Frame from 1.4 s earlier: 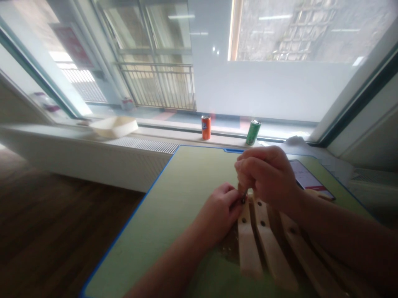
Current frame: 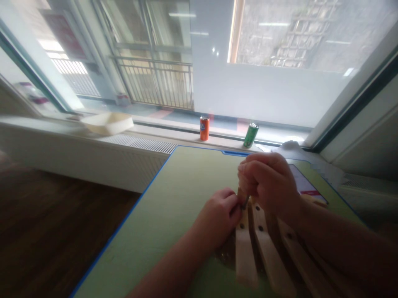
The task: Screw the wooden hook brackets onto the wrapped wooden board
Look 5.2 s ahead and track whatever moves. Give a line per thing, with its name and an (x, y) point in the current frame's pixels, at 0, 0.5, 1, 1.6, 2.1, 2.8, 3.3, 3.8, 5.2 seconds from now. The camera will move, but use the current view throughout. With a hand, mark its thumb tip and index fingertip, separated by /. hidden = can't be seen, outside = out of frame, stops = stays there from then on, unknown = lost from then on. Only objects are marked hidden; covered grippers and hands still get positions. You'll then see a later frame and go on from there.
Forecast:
black-handled screwdriver: (249, 194) (251, 197) (255, 194) (255, 189) hidden hidden hidden (244, 182) (246, 197)
small dark screw: (243, 208) hidden hidden (241, 199) hidden hidden hidden hidden hidden
left hand: (240, 207)/(244, 210) (240, 208)/(247, 209) (246, 211)/(246, 212) (245, 202)/(246, 207) (226, 188)/(229, 188) (238, 201)/(238, 196) (237, 203)/(240, 196) (241, 205)/(245, 201) (243, 204)/(243, 205)
right hand: (242, 170)/(263, 183) (242, 171)/(266, 187) (254, 162)/(279, 174) (256, 157)/(281, 171) unknown

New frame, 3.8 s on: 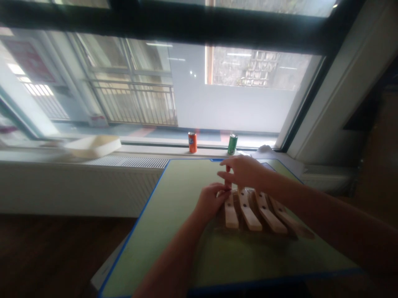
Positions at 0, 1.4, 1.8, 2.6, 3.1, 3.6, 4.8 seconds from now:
black-handled screwdriver: (228, 174) (229, 179) (229, 179) (225, 178) (225, 178) (226, 177) (239, 158)
left hand: (229, 192)/(232, 190) (231, 191)/(231, 194) (230, 191)/(231, 195) (228, 191)/(225, 199) (229, 191)/(229, 198) (229, 193)/(229, 196) (233, 203)/(233, 185)
right hand: (221, 173)/(226, 173) (223, 153)/(235, 165) (220, 156)/(232, 164) (213, 159)/(224, 164) (214, 158)/(224, 162) (216, 159)/(228, 164) (225, 164)/(238, 170)

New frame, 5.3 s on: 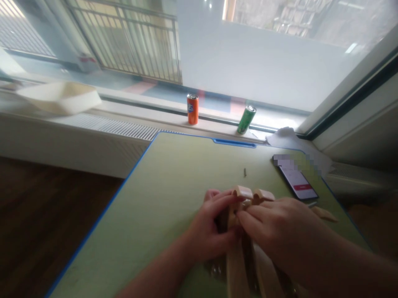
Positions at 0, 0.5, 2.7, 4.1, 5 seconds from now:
black-handled screwdriver: hidden hidden hidden (302, 238) outside
wrapped wooden board with hook brackets: (272, 261) (265, 257) (280, 270) (294, 286) (281, 263)
left hand: (239, 232)/(245, 197) (239, 230)/(242, 194) (241, 214)/(249, 204) (245, 238)/(251, 215) (240, 233)/(238, 225)
right hand: (252, 224)/(250, 228) (251, 221)/(252, 227) (255, 230)/(258, 245) (279, 248)/(271, 247) (360, 225)/(330, 201)

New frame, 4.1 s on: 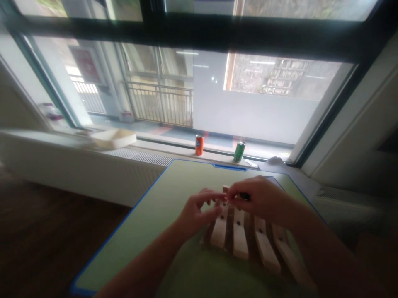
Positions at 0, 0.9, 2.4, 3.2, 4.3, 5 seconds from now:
black-handled screwdriver: (244, 196) (270, 173) (220, 199) (222, 196) hidden hidden
left hand: (222, 208)/(226, 196) (223, 213)/(222, 211) (224, 219)/(225, 218) (223, 221)/(228, 217) (222, 212)/(231, 215) (222, 209)/(234, 214)
right hand: (234, 202)/(230, 202) (252, 176)/(249, 173) (217, 165)/(222, 186) (217, 164)/(224, 175) (213, 181)/(227, 197) (209, 182)/(221, 196)

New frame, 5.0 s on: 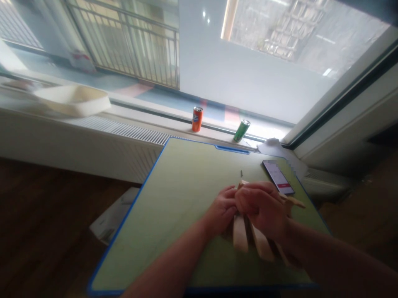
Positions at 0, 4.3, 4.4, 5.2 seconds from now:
black-handled screwdriver: hidden hidden (247, 182) (264, 200)
wrapped wooden board with hook brackets: (263, 234) (266, 225) (267, 225) (263, 223)
left hand: (239, 205)/(250, 209) (238, 205)/(248, 204) (237, 204)/(248, 201) (233, 203)/(243, 196)

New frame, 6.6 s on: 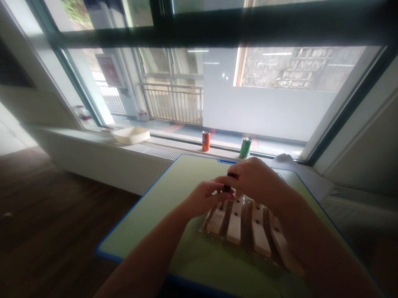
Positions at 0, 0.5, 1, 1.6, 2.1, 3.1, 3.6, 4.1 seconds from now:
left hand: (230, 197)/(232, 196) (230, 197)/(230, 193) (228, 199)/(229, 194) (230, 199)/(231, 190) (230, 199)/(229, 188) (230, 199)/(232, 193) stops
right hand: (221, 179)/(229, 183) (223, 180)/(230, 186) (223, 178)/(235, 182) (229, 173)/(239, 181) (225, 177)/(228, 182) (224, 180)/(235, 186) (229, 183)/(226, 183) (230, 181)/(224, 182)

